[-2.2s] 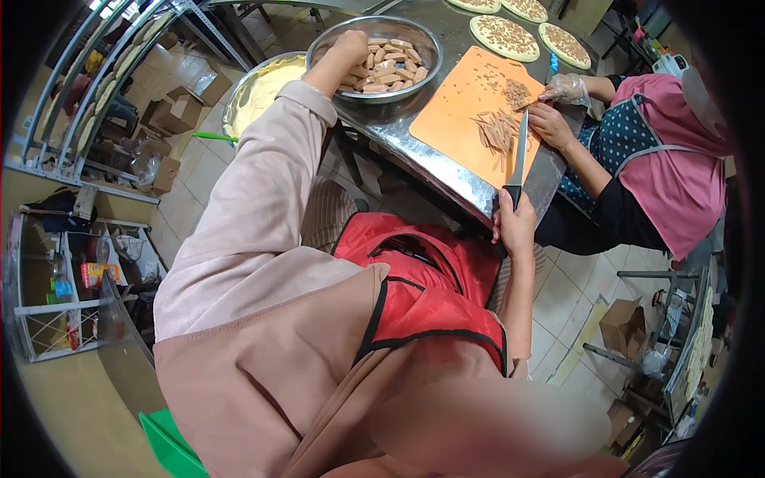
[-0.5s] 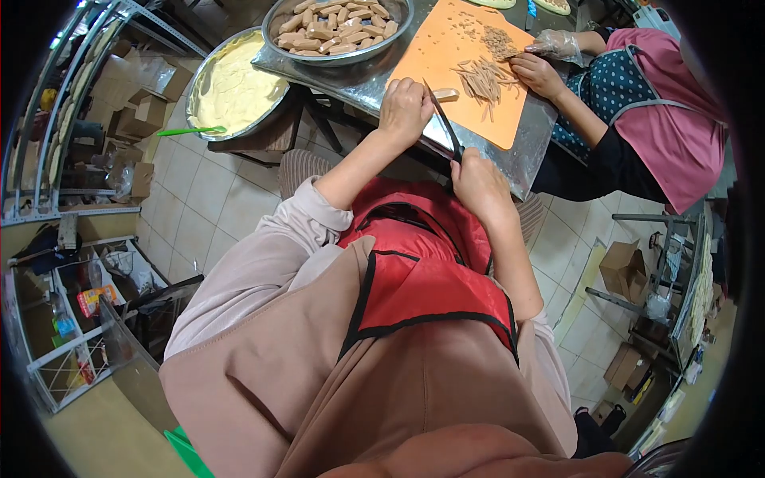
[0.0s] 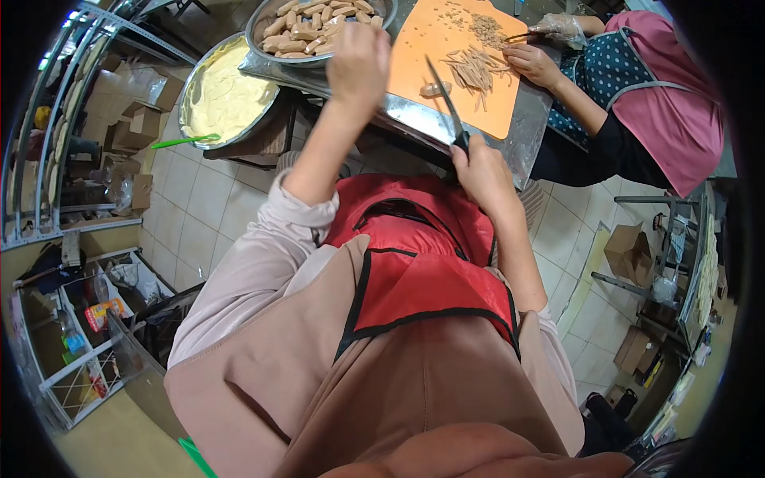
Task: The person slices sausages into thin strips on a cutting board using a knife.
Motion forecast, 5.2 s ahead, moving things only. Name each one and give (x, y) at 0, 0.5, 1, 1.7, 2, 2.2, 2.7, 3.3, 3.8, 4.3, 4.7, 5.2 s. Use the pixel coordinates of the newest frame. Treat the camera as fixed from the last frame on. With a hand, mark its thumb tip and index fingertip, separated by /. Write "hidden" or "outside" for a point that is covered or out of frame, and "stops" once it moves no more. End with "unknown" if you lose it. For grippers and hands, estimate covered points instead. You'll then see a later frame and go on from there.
black-handled kitchen knife: (452, 112) (474, 127) (470, 127) (458, 119) (463, 116) (464, 118) (463, 115) (456, 115) (453, 107) (457, 130) (461, 118) (449, 105)
left hand: (386, 40)/(377, 39) (350, 18)/(340, 14) (448, 91)/(438, 72) (436, 89)/(430, 75) (444, 87)/(435, 76) (446, 93)/(439, 82) (435, 96)/(441, 78) (444, 95)/(444, 81) (444, 94)/(441, 82) stops
right hand: (458, 150)/(474, 153) (482, 169)/(497, 176) (476, 166)/(493, 175) (463, 152)/(480, 159) (470, 147)/(486, 153) (469, 148)/(484, 153) (469, 149)/(485, 155) (457, 146)/(472, 158) (455, 142)/(471, 152) (462, 164)/(475, 174) (465, 156)/(480, 167) (453, 136)/(467, 146)

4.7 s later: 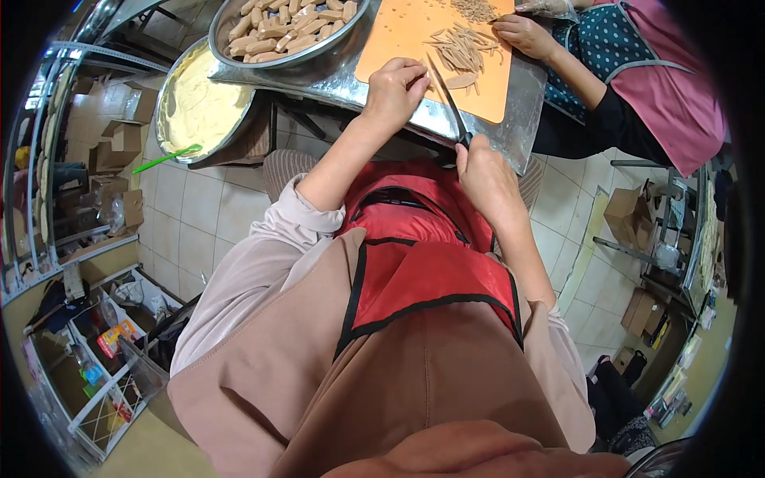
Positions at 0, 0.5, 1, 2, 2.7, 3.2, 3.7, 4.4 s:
black-handled kitchen knife: (453, 106) (439, 92) (448, 118) (441, 95) (454, 122) (455, 99) (456, 97) (441, 104)
right hand: (461, 148)/(478, 156) (446, 126)/(462, 134) (458, 157)/(472, 163) (451, 132)/(468, 140) (472, 166)/(485, 170) (472, 131)/(481, 145) (470, 132)/(479, 137) (452, 139)/(467, 147)

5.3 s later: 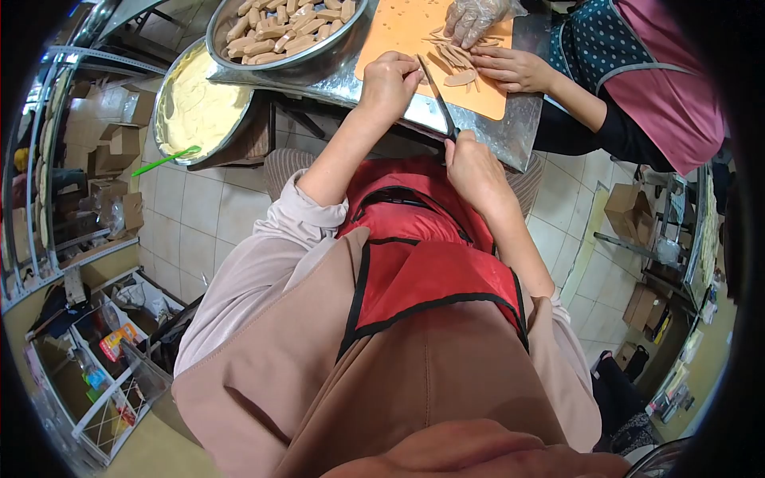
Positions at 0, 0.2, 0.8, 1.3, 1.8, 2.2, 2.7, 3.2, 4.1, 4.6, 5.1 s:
black-handled kitchen knife: (441, 104) (437, 97) (439, 105) (429, 89) (447, 112) (502, 112) (502, 112) (498, 113) (441, 111) (439, 103) (424, 89)
pile of thin sausage strips: (454, 55) (454, 55) (454, 55) (454, 55) (454, 55) (463, 63) (462, 60) (450, 63) (440, 63) stops
right hand: (450, 141)/(465, 151) (447, 135)/(463, 144) (449, 142)/(464, 150) (440, 125)/(456, 132) (458, 150)/(471, 161) (498, 156)/(503, 170) (499, 157)/(504, 171) (495, 156)/(501, 168) (453, 148)/(469, 153) (453, 138)/(469, 143) (437, 127)/(455, 133)

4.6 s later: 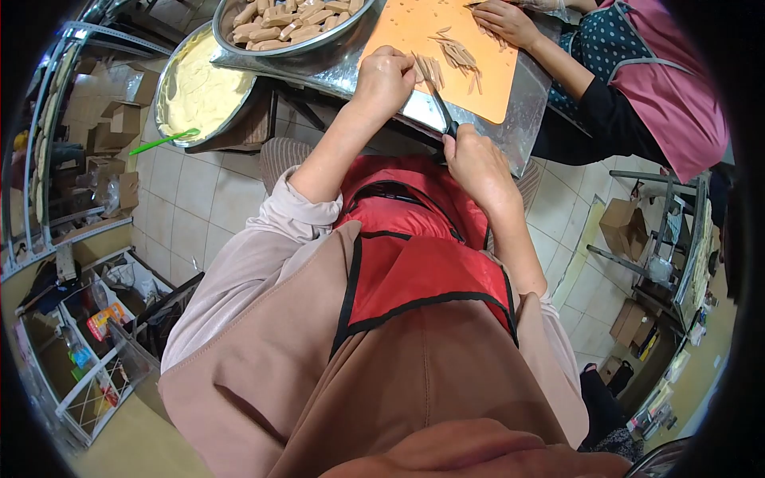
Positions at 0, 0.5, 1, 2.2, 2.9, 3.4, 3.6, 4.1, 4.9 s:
black-handled kitchen knife: (439, 102) (426, 87) (432, 97) (429, 99) (426, 96) (449, 102) (487, 104) (498, 114) (496, 119)
left hand: (413, 71)/(410, 59) (413, 71)/(410, 61) (413, 71)/(409, 63) (412, 72)/(409, 64) (409, 70)/(408, 66) (404, 72)/(407, 53) (410, 66)/(431, 44) (422, 56)/(418, 47) (432, 49)/(425, 41)
right hand: (450, 138)/(466, 144) (435, 125)/(453, 132) (440, 136)/(457, 145) (439, 137)/(457, 145) (432, 134)/(450, 141) (458, 141)/(471, 154) (485, 143)/(493, 160) (495, 156)/(502, 169) (494, 164)/(501, 174)

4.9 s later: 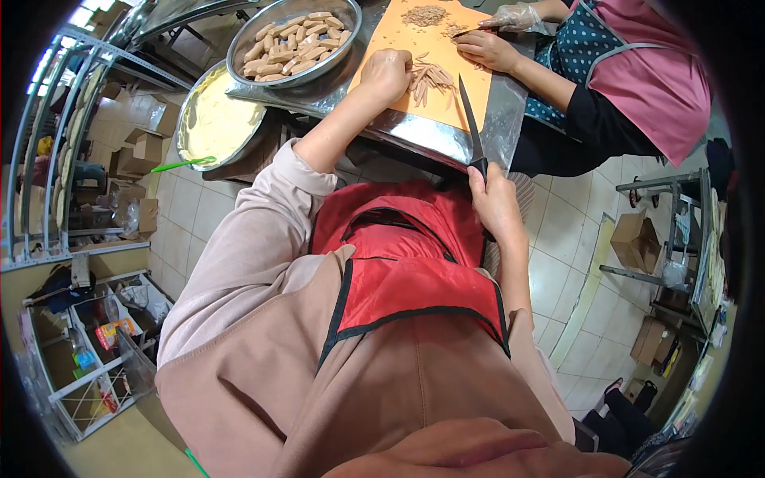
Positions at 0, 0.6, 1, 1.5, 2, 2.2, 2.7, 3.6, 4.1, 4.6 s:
black-handled kitchen knife: (471, 127) (467, 129) (466, 129) (474, 128) (484, 129) (479, 127) (496, 112) (486, 111) (474, 107) (417, 114)
light brown sausage: hidden hidden hidden hidden hidden hidden hidden (298, 23) (359, 47) (394, 86)
pile of thin sausage strips: (428, 79) (425, 79) (424, 78) (439, 81) (450, 78) stops
left hand: (410, 73)/(405, 67) (407, 71)/(391, 68) (410, 71)/(392, 65) (442, 97)/(424, 70) (457, 89)/(428, 57) (465, 86)/(437, 64) (332, 22)/(323, 12) (302, 21)/(301, 17) (363, 56)/(362, 41) (385, 96)/(381, 90)
right hand: (472, 169)/(484, 180) (469, 170)/(482, 181) (469, 171)/(480, 181) (474, 171)/(484, 181) (483, 170)/(493, 182) (478, 167)/(487, 179) (484, 142)/(482, 153) (469, 146)/(472, 155) (464, 142)/(464, 153) (427, 149)/(444, 155)

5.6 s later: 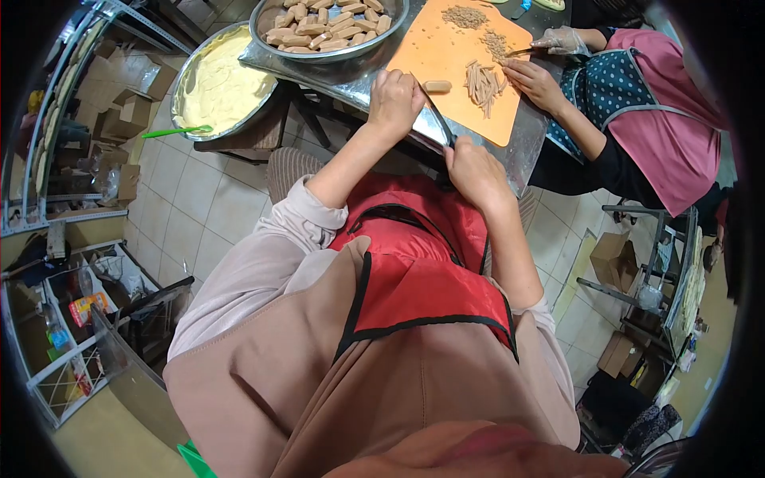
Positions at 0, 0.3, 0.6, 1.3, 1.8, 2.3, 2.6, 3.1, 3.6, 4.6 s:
black-handled kitchen knife: (440, 121) (456, 116) (477, 134) (474, 121) (476, 107) (483, 102) (486, 100) stops
light brown sausage: (434, 86) (442, 88) (442, 88) (449, 77) hidden hidden hidden hidden hidden hidden
left hand: (416, 90)/(413, 90) (388, 33)/(384, 31) (384, 21)/(377, 2) (449, 83)/(449, 76) (444, 102)/(440, 95) stops
right hand: (448, 147)/(463, 152) (463, 155)/(477, 164) (478, 170)/(489, 181) (476, 155)/(487, 165) (473, 142)/(484, 148) (477, 135)/(484, 149) stops

